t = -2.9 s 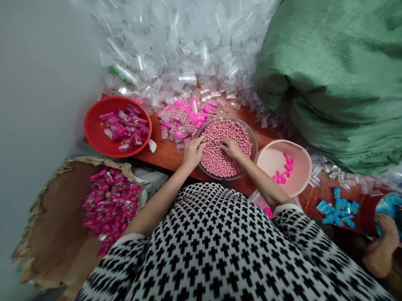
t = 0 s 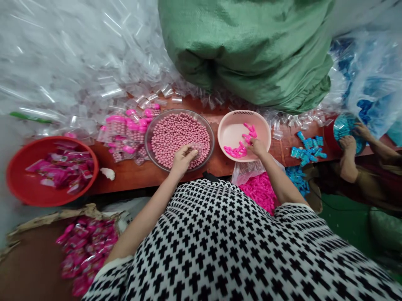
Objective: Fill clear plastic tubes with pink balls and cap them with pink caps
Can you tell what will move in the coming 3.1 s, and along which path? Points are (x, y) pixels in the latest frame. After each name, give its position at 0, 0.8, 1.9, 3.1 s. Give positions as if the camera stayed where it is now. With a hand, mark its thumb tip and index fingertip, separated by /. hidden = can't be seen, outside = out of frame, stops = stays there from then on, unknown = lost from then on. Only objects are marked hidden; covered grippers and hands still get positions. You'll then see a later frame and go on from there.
clear plastic tube: (195, 151) (187, 150) (179, 150) (107, 120)
pink cap: (247, 140) (196, 132) (182, 147) hidden
left hand: (198, 151)/(197, 146) (191, 149)/(192, 143) (185, 152)/(189, 151) (114, 117)/(114, 112)
right hand: (247, 147)/(248, 145) (196, 143)/(194, 135) (184, 157)/(169, 140) unknown

